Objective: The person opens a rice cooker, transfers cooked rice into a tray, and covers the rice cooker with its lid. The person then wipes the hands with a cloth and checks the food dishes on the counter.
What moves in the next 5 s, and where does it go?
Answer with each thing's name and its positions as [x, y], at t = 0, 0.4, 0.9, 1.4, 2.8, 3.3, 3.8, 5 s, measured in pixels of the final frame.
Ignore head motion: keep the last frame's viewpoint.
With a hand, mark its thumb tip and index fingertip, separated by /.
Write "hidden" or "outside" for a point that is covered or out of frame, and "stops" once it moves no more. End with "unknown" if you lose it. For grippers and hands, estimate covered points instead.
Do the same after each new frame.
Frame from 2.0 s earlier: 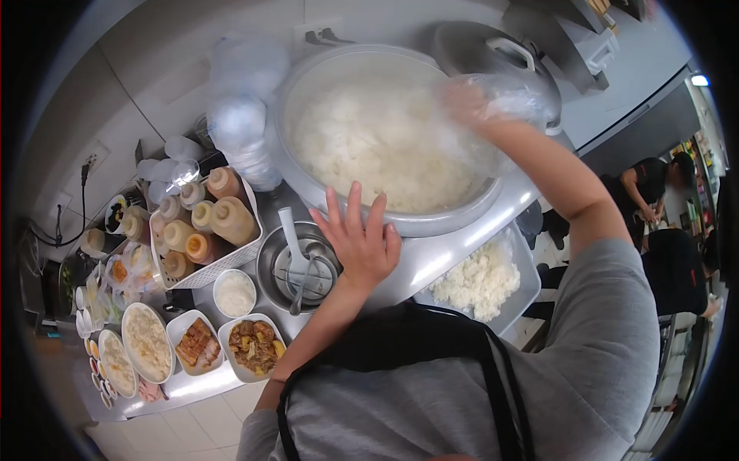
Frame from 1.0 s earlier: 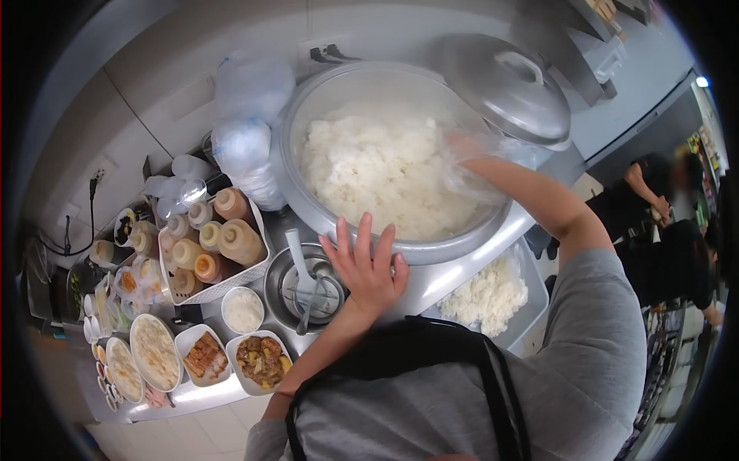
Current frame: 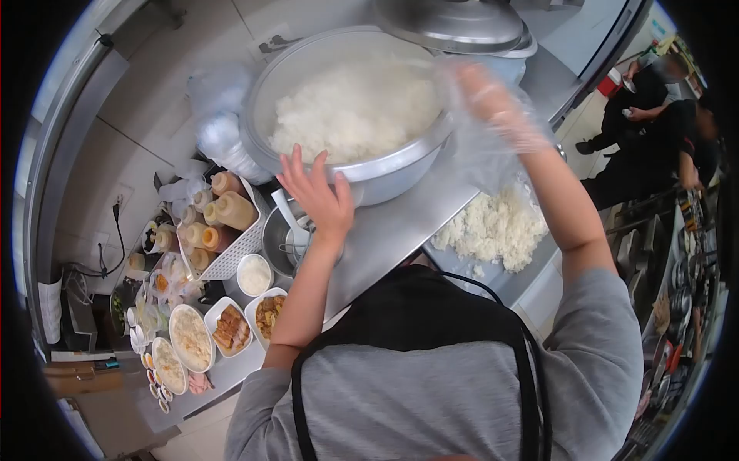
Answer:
white plastic rice paddle: [351, 144] [341, 164] hidden hidden hidden [299, 237] stops
small steel bowl: hidden hidden hidden outside outside [619, 439] [497, 378] [338, 97]
left hand: [336, 172]/[321, 150] [228, 243]/[213, 236] [267, 253]/[259, 242] [368, 273]/[344, 255] [600, 362]/[606, 357] [581, 410]/[591, 387] [443, 340]/[434, 304] [285, 161]/[259, 145]
right hand: [463, 81]/[449, 66] [387, 154]/[373, 141] [305, 258]/[303, 250] [613, 411]/[615, 404] outside [617, 407]/[628, 394] [507, 300]/[504, 283] [394, 102]/[383, 105]

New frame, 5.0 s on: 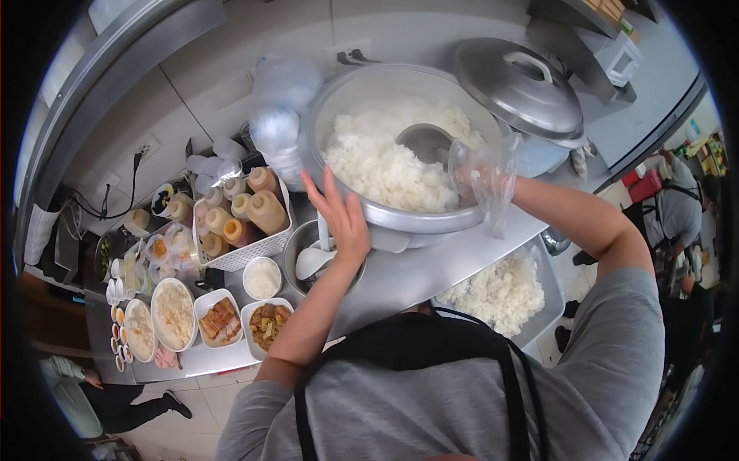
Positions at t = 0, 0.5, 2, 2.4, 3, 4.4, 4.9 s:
small steel bowl: [430, 152] [405, 137] [539, 175] [571, 276] [510, 135] [368, 135] [527, 145]
left hand: [352, 191]/[328, 164] [345, 190]/[326, 167] [306, 144]/[287, 120] [318, 168]/[310, 147] [327, 160]/[300, 146] [327, 183]/[303, 148] [280, 135]/[262, 110]
right hand: [460, 164]/[448, 162] [444, 174]/[435, 175] [564, 191]/[554, 152] [566, 297]/[587, 273] [539, 145]/[541, 144] [412, 150]/[403, 150] [573, 193]/[561, 170]

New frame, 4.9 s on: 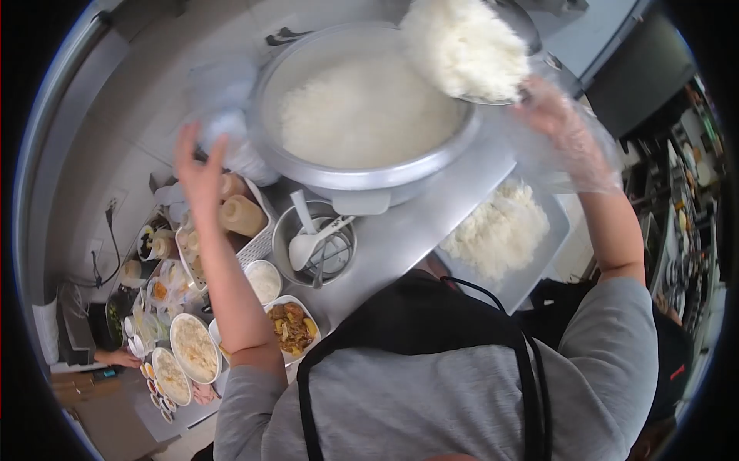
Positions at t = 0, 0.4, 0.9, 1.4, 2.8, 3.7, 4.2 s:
white plastic rice paddle: [311, 243] [311, 243] [311, 243] [311, 243] [362, 29] hidden hidden
small steel bowl: [479, 55] [576, 192] [564, 177] [493, 135] stops
left hand: [223, 136]/[199, 119] [225, 117]/[212, 105] [242, 126]/[231, 114] [251, 159]/[235, 147] [362, 189]/[338, 155] [367, 175]/[347, 152] [360, 177]/[355, 170]
right hand: [549, 102]/[529, 80] [589, 205]/[595, 182] [570, 189]/[571, 186] [521, 153]/[525, 141] [379, 54]/[374, 49] [350, 79]/[351, 78] [292, 65]/[291, 62]

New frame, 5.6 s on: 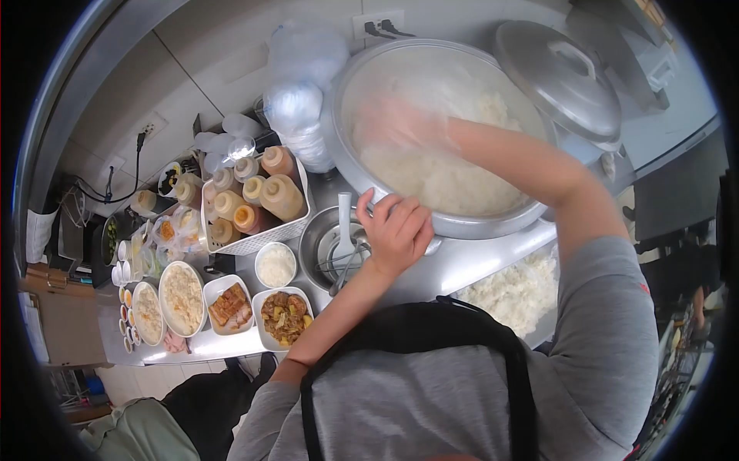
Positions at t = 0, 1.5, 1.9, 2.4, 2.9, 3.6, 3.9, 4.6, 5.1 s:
white plastic rice paddle: hidden [447, 118] [458, 138] [470, 162] hidden hidden hidden hidden hidden
left hand: [424, 216]/[424, 210] [426, 222]/[422, 191] [425, 224]/[419, 193] [424, 220]/[421, 190] [436, 222]/[430, 194] [430, 225]/[428, 211] [426, 223]/[426, 209] [423, 220]/[424, 202] [420, 219]/[420, 200]
right hand: [381, 137]/[380, 127] [467, 103]/[465, 100] [481, 90]/[484, 89] [499, 162]/[500, 149] [532, 122]/[534, 115] [520, 147]/[521, 144] [505, 157]/[506, 153] [514, 138]/[514, 134] [498, 97]/[498, 86]

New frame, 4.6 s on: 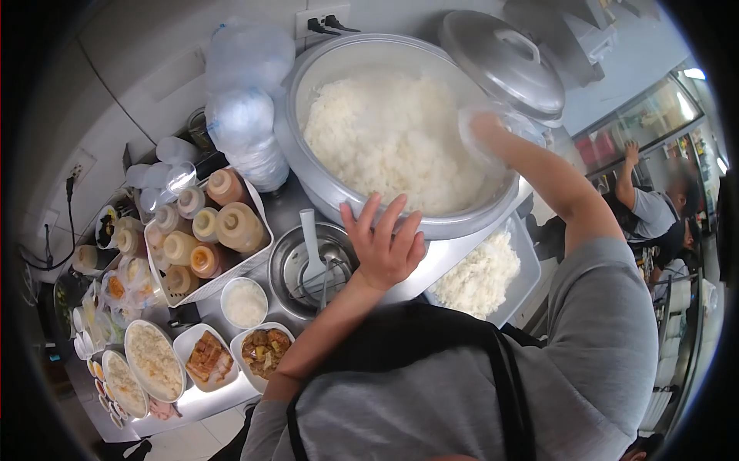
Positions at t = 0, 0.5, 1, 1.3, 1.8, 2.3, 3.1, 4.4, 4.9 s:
white plastic rice paddle: hidden hidden hidden [385, 145] [483, 73] [257, 190] [297, 284] stops
small steel bowl: [525, 203] [525, 203] [525, 203] [525, 203] [525, 203] [525, 203] [505, 99] [365, 129] [378, 140]
left hand: [418, 229]/[417, 211] [414, 229]/[412, 209] [414, 231]/[414, 211] [416, 231]/[414, 211] [537, 158]/[525, 138] [293, 296]/[273, 270] [438, 221]/[431, 178] [381, 202]/[360, 168] [391, 205]/[373, 169]
right hand: [462, 126]/[462, 121] [446, 87]/[445, 77] [415, 101]/[411, 91] [449, 133]/[440, 116] [561, 143]/[565, 107] [532, 172]/[537, 170] [530, 108]/[531, 93] [420, 147]/[402, 140] [421, 125]/[404, 131]

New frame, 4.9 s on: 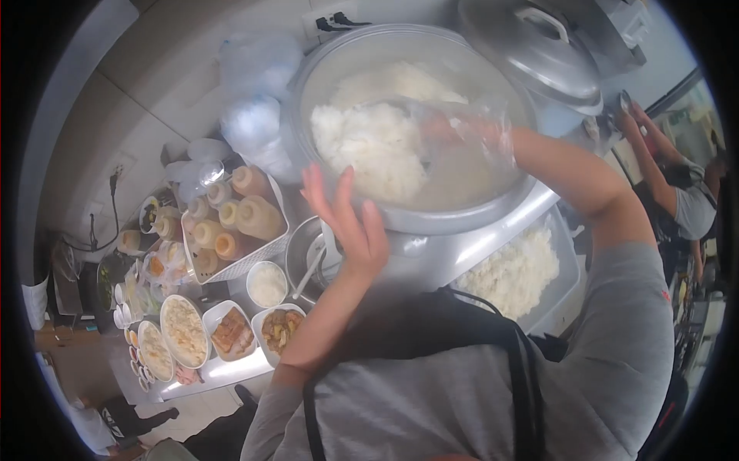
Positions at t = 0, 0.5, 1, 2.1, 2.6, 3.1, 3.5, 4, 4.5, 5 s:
small steel bowl: [387, 133] [434, 136] [596, 204] [534, 283] [544, 236] [544, 236] [544, 236] [544, 236] [547, 247] [539, 249]
large metal rice cooker lid with white handle: [531, 46] [531, 46] [531, 46] [531, 46] [531, 46] [515, 46] [503, 58] [450, 46] [402, 105] [400, 95]
left hand: [369, 200]/[348, 165] [377, 201]/[357, 169] [389, 200]/[369, 168] [412, 209]/[389, 173] [500, 66]/[518, 35] [537, 21]/[531, 5] [541, 16]/[538, 9] outside [419, 44]/[426, 34] [412, 45]/[417, 38]
right hand: [427, 115]/[413, 123] [485, 166]/[476, 157] [622, 233]/[621, 201] [542, 293]/[552, 280] [588, 251]/[590, 243] [534, 165]/[529, 154] [529, 166]/[524, 165] [524, 219]/[521, 205] [550, 254]/[547, 245] [537, 248]/[539, 235]

